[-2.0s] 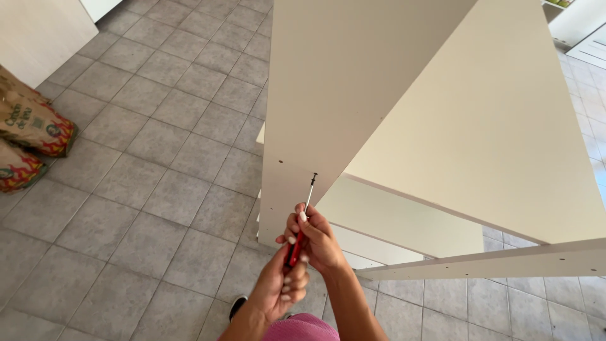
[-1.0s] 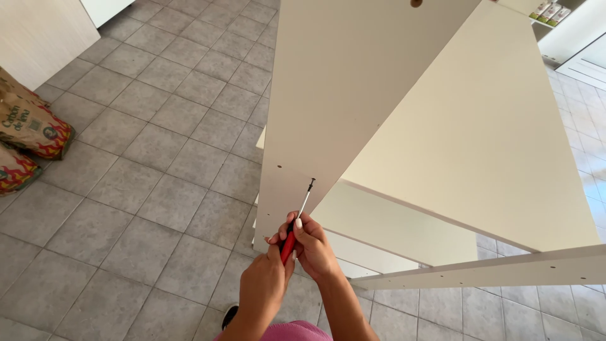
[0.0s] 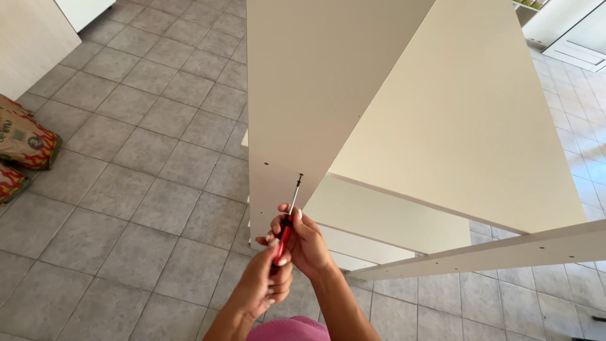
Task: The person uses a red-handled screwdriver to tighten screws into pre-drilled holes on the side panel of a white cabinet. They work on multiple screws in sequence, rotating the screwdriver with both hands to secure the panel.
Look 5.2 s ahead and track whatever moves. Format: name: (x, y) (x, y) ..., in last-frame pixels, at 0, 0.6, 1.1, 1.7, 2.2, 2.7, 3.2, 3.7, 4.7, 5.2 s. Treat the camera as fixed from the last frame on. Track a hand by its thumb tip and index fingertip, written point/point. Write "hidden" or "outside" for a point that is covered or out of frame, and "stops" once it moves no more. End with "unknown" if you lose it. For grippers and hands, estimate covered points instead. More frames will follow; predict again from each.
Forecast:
left hand: (275, 240)/(281, 267) (286, 243)/(282, 257) (293, 255)/(277, 254) (274, 232)/(286, 258) (286, 241)/(294, 246) (284, 250)/(283, 257) (275, 245)/(290, 253) (271, 242)/(282, 260) (277, 242)/(282, 264) (281, 251)/(267, 251)
right hand: (294, 214)/(279, 214) (290, 216)/(282, 221) (286, 214)/(280, 224) (293, 214)/(281, 220) (296, 214)/(285, 221) (295, 211)/(285, 218) (280, 206)/(287, 213) (297, 215)/(280, 217) (289, 224)/(271, 219) (281, 221)/(274, 224)

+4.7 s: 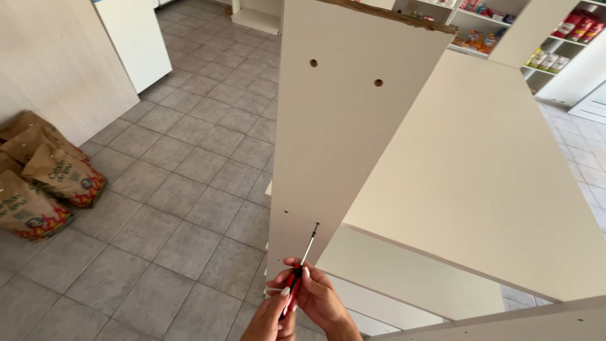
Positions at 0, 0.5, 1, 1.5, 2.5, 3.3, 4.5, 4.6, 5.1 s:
left hand: (290, 289)/(294, 312) (294, 300)/(280, 299) (283, 290)/(287, 315) (299, 287)/(300, 299) (291, 290)/(294, 312) (294, 301)/(288, 307) (280, 293)/(281, 314) (282, 292)/(291, 317) (281, 292)/(283, 316)
right hand: (303, 270)/(286, 265) (296, 267)/(289, 270) (303, 269)/(291, 267) (300, 268)/(299, 272) (289, 266)/(296, 273) (291, 269)/(300, 276) (294, 281)/(286, 271) (294, 280)/(290, 275) (291, 267)/(284, 274)

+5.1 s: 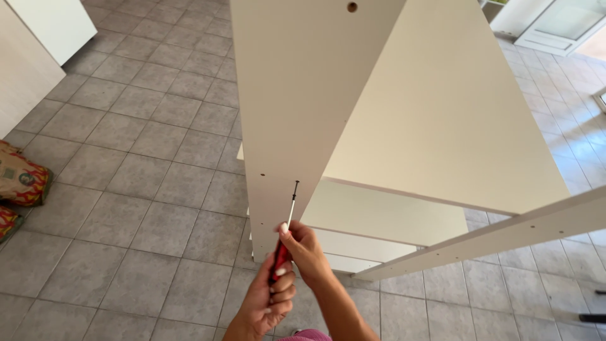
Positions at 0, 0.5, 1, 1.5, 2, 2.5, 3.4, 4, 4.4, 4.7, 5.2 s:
red-handled screwdriver: (283, 242) (291, 242) (280, 245) (308, 298) (311, 297) (315, 293) (317, 288) (342, 281) (389, 281) (412, 284) (435, 304)
black screw: (295, 189) (296, 189) (295, 185) (296, 185) (295, 185) (296, 187) (296, 186) (299, 186) (309, 191) hidden hidden
left hand: (273, 253)/(279, 275) (277, 267)/(265, 266) (298, 189)/(294, 199) (297, 190)/(299, 199) (299, 188)/(293, 204) (294, 192)/(300, 200) (299, 188)/(298, 198) (297, 187)/(304, 195) (309, 198)/(313, 205) (324, 240)/(323, 243) (339, 205)/(337, 207)
right hand: (280, 228)/(273, 236) (278, 238)/(291, 246) (281, 239)/(268, 240) (310, 292)/(299, 292) (313, 292)/(301, 291) (317, 289)/(304, 288) (320, 283)/(306, 281) (344, 276)/(331, 276) (389, 276)/(376, 280) (413, 281)/(400, 285) (437, 303)/(423, 303)

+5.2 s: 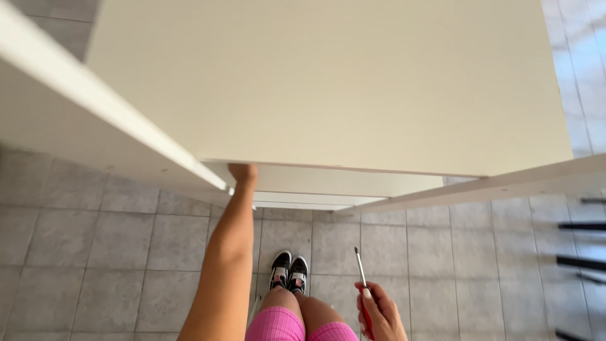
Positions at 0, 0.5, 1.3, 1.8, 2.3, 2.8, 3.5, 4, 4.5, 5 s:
red-handled screwdriver: (365, 291) (359, 292) (446, 312) (509, 299) (539, 279) (539, 271) (545, 273) (552, 276) (547, 272) (547, 268)
black screw: (483, 204) (483, 204) (483, 204) (483, 204) (483, 204) (483, 204) (547, 222) (549, 224) (544, 223) (540, 218)
left hand: (275, 168)/(274, 171) (273, 165)/(261, 163) (340, 179)/(331, 160) (360, 207)/(359, 188) (382, 236)/(393, 203) (478, 300)/(471, 302) (563, 325)/(529, 311) (568, 314)/(550, 307) (547, 287)/(549, 310) (541, 281)/(551, 302)
right hand: (365, 292)/(353, 289) (361, 293)/(349, 289) (444, 310)/(432, 310) (511, 300)/(491, 299) (552, 291)/(520, 268) (549, 277)/(520, 259) (555, 281)/(529, 266) (558, 281)/(535, 261) (547, 281)/(529, 259) (548, 265)/(543, 267)

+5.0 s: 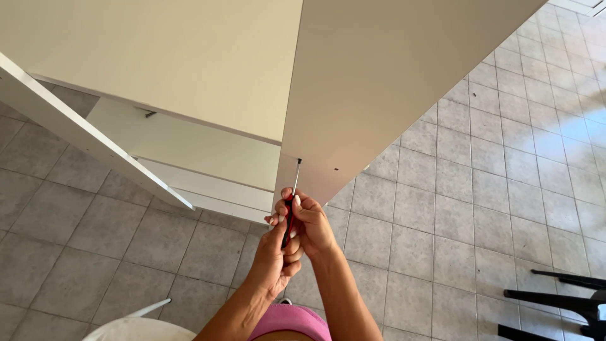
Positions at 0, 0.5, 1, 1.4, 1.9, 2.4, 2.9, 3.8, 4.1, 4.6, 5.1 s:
left hand: (284, 214)/(291, 237) (281, 221)/(297, 244) (287, 223)/(280, 229) (268, 213)/(274, 236) (284, 236)/(267, 242) (287, 228)/(292, 239) (277, 214)/(286, 244) (270, 216)/(277, 234) (275, 219)/(287, 238) (288, 233)/(289, 212) (288, 210)/(277, 213)
right hand: (291, 199)/(285, 199) (279, 197)/(278, 205) (277, 195)/(276, 201) (286, 194)/(283, 195) (268, 190)/(280, 192) (290, 187)/(281, 194) (293, 196)/(284, 196) (278, 190)/(282, 202) (276, 193)/(286, 206) (289, 210)/(259, 213) (301, 205)/(286, 205)

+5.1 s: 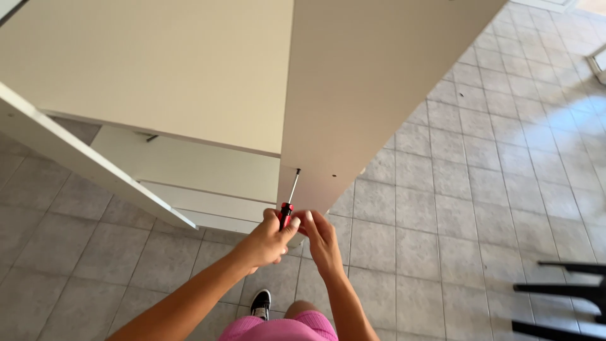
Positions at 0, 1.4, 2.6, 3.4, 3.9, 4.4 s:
left hand: (293, 218)/(282, 222) (296, 216)/(281, 217) (298, 205)/(286, 220) (301, 208)/(298, 225) (303, 210)/(294, 217) (295, 212)/(282, 224)
right hand: (305, 212)/(291, 213) (343, 225)/(336, 234) (342, 224)/(336, 231) (354, 210)/(350, 218) (350, 215)/(345, 223) (358, 216)/(355, 223)

